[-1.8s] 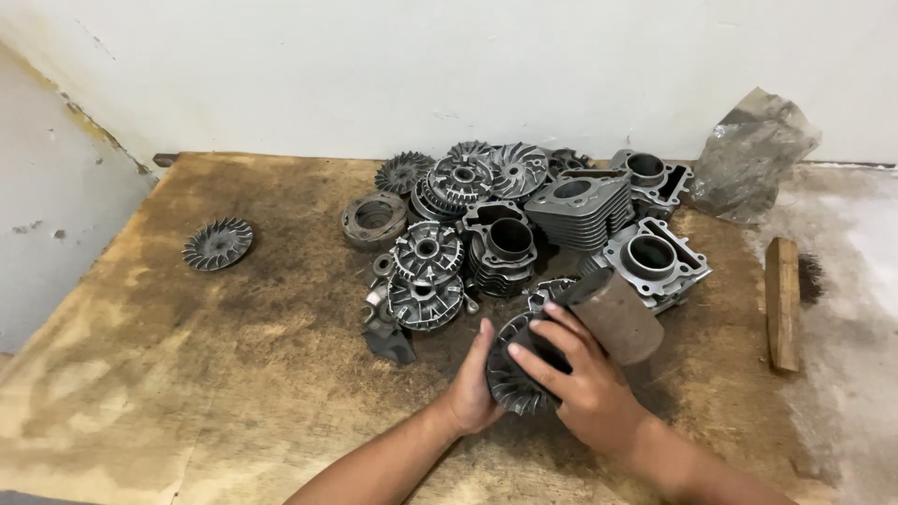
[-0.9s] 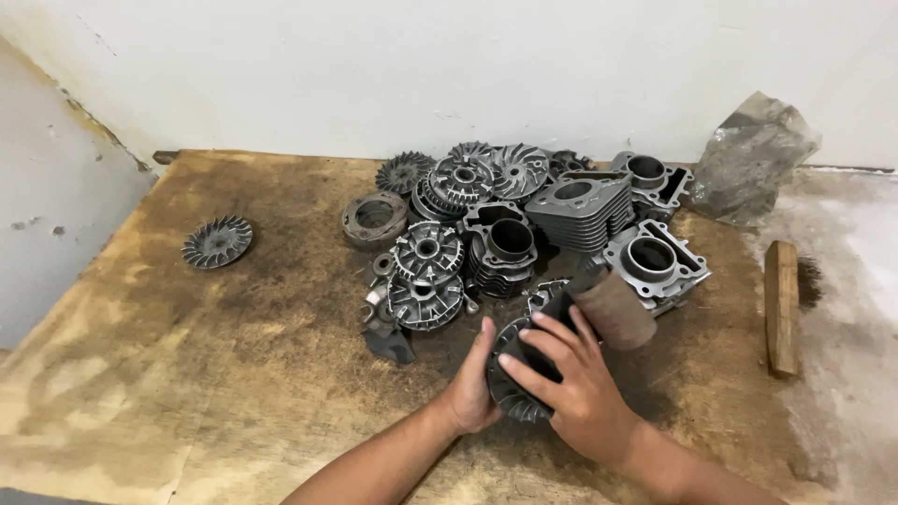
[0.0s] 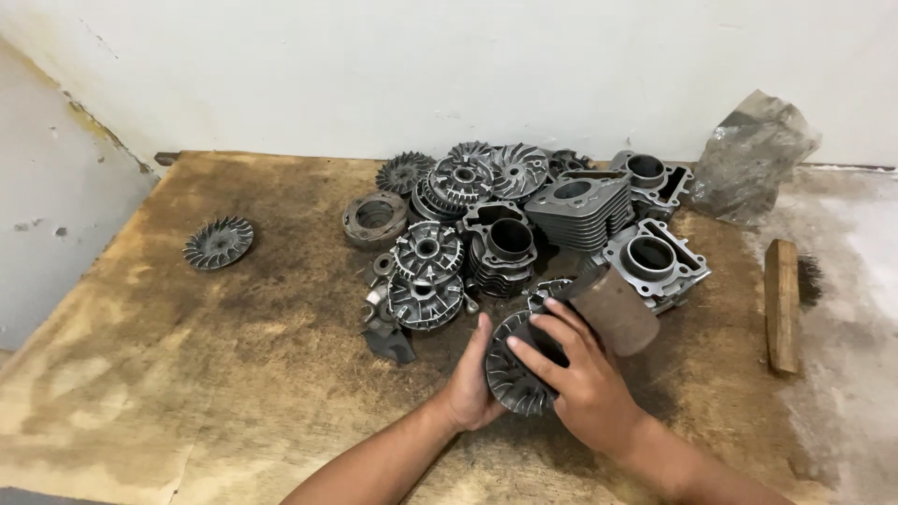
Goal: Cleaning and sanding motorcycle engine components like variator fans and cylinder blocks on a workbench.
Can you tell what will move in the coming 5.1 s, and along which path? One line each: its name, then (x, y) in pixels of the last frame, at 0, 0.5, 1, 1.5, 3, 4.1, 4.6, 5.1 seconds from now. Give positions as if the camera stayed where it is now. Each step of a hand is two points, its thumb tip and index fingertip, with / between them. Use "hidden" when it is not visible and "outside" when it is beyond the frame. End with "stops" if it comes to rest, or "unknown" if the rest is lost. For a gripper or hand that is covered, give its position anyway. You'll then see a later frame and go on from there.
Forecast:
gray finned variator fan: (521, 365) (519, 366) (522, 359) (522, 355) (520, 357) (509, 340) (506, 334) (499, 321)
curled roll of sandpaper: (593, 316) (586, 315) (595, 317) (603, 309) (588, 314) (595, 310) (616, 310) (596, 311)
left hand: (475, 315)/(541, 328) (479, 316)/(541, 331) (473, 316)/(542, 317) (475, 315)/(539, 308) (483, 316)/(542, 323) (467, 305)/(521, 307) (461, 300)/(522, 302) (438, 296)/(513, 290)
right hand: (550, 372)/(512, 345) (546, 374)/(503, 359) (541, 370)/(517, 343) (556, 358)/(518, 341) (542, 379)/(504, 355) (556, 374)/(511, 350) (574, 360)/(536, 331) (559, 368)/(516, 346)

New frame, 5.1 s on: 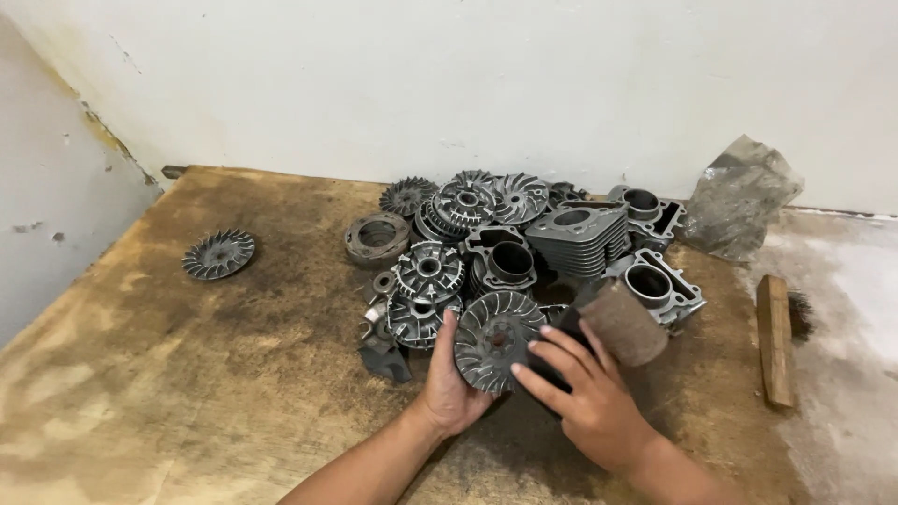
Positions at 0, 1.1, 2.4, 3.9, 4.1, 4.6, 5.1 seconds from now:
curled roll of sandpaper: (596, 334) (582, 338) (572, 341) (576, 346) (562, 359) (579, 344) (550, 364)
left hand: (440, 312)/(515, 310) (441, 314)/(504, 307) (432, 310)/(494, 302) (444, 311)/(506, 302) (440, 315)/(506, 315) (445, 311)/(509, 305) (445, 318)/(503, 321)
right hand: (559, 391)/(516, 367) (546, 402)/(508, 375) (539, 400)/(503, 374) (537, 410)/(499, 380) (527, 413)/(493, 389) (543, 405)/(503, 376) (521, 431)/(481, 411)

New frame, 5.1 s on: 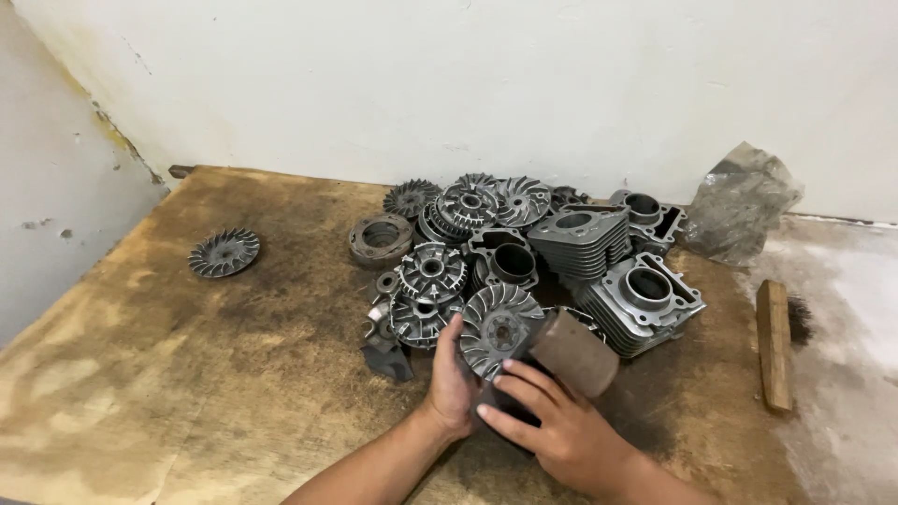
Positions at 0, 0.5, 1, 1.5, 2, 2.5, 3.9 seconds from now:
gray finned variator fan: (501, 332) (503, 338) (507, 350) (511, 365) (517, 377) (516, 373) (519, 388)
curled roll of sandpaper: (551, 365) (555, 364) (556, 353) (543, 377) (571, 359) (567, 354) (585, 350)
left hand: (448, 318)/(505, 322) (452, 316)/(526, 327) (467, 318)/(530, 340) (485, 329)/(540, 357) (497, 336)/(548, 358) (495, 336)/(543, 366) (496, 350)/(538, 371)
right hand: (522, 431)/(483, 410) (529, 416)/(489, 406) (515, 437)/(488, 420) (513, 452)/(482, 440) (535, 415)/(500, 399) (525, 420)/(494, 411) (541, 408)/(506, 388)

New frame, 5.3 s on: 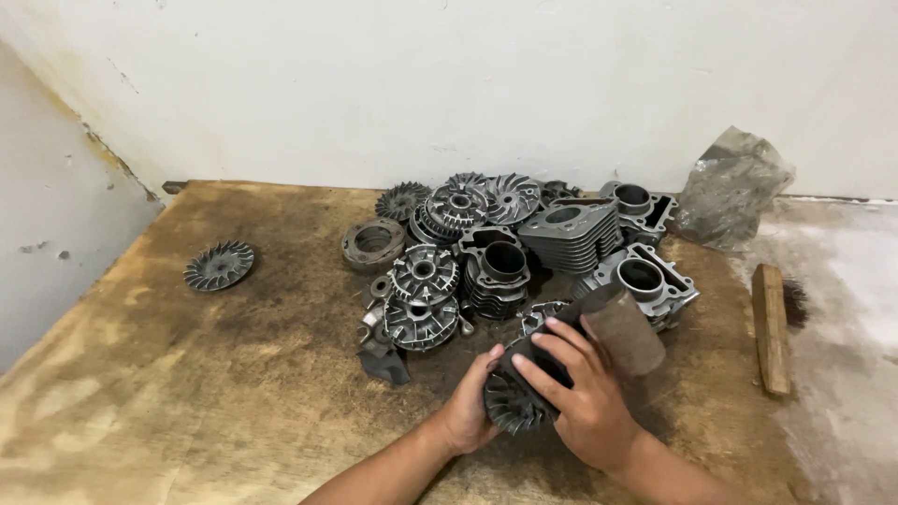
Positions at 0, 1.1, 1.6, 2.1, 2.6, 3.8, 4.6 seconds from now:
curled roll of sandpaper: (596, 335) (594, 325) (578, 333) (593, 332) (598, 321) (594, 325) (574, 339)
left hand: (494, 345)/(539, 354) (490, 345)/(534, 348) (488, 343)/(538, 359) (510, 365)/(540, 360) (518, 409)/(539, 351) (514, 413)/(539, 327) (524, 407)/(532, 325)
right hand: (544, 383)/(514, 361) (559, 382)/(522, 350) (548, 393)/(510, 369) (563, 378)/(522, 341) (557, 381)/(530, 353) (551, 383)/(532, 365) (540, 418)/(513, 401)

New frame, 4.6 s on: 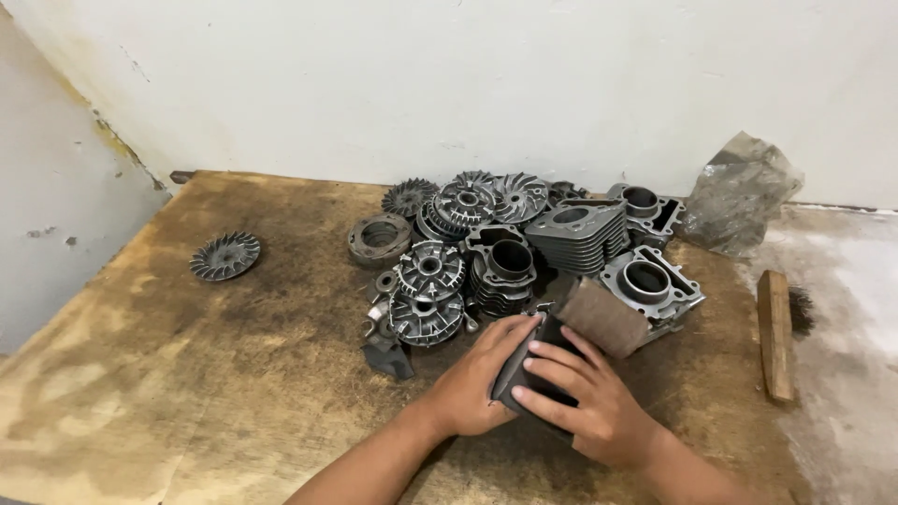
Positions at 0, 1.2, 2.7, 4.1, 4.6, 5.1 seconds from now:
gray finned variator fan: (516, 365) (513, 361) (521, 367) (497, 345) (512, 357) (517, 353)
curled roll of sandpaper: (579, 334) (572, 340) (594, 313) (593, 312) (606, 317) (619, 331)
left hand: (528, 399)/(537, 319) (513, 396)/(531, 311) (529, 407)/(541, 324) (461, 326)/(521, 311) (488, 339)/(516, 301) (500, 337)/(521, 312)
right hand: (543, 411)/(517, 393) (554, 390)/(513, 378) (557, 368)/(536, 343) (560, 363)/(546, 331) (569, 368)/(562, 343) (566, 395)/(549, 385)

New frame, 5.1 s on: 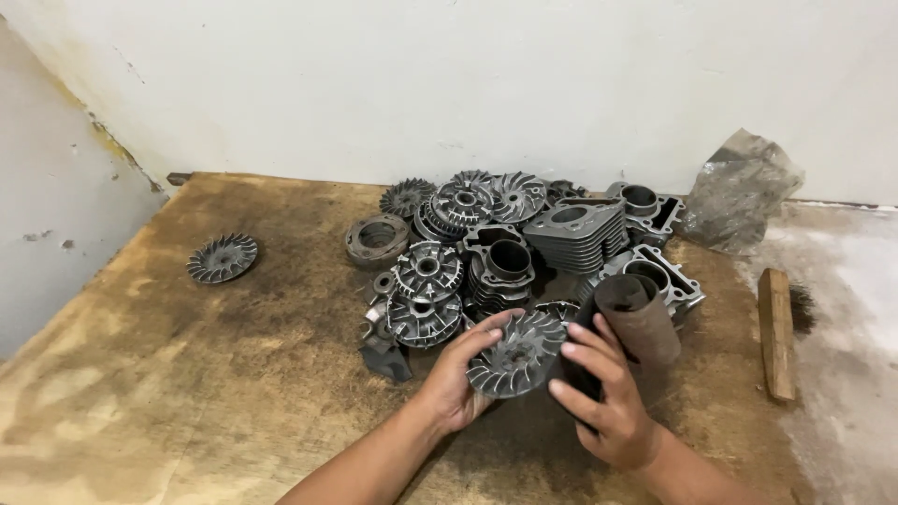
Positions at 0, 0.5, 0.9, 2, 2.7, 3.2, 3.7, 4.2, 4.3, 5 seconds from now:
gray finned variator fan: (516, 353) (517, 347) (514, 340) (510, 329) (507, 330) (512, 334) (514, 357) (510, 366) (508, 367) (504, 387)
curled roll of sandpaper: (619, 330) (621, 345) (608, 345) (614, 344) (596, 348) (592, 347) (604, 346) (594, 343) (594, 358) (592, 352)
left hand: (499, 337)/(520, 312) (498, 333)/(513, 316) (497, 339)/(505, 311) (496, 337)/(490, 303) (492, 340)/(485, 299) (494, 342)/(496, 311) (506, 359)/(516, 308) (502, 364)/(519, 317) (505, 362)/(517, 322) (505, 374)/(520, 338)
right hand: (566, 395)/(549, 386) (557, 386)/(542, 373) (549, 394)/(527, 383) (553, 379)/(522, 371) (557, 387)/(515, 379) (547, 416)/(521, 409) (554, 414)/(541, 402) (563, 431)/(542, 418) (558, 443)/(542, 428) (559, 428)/(545, 417)

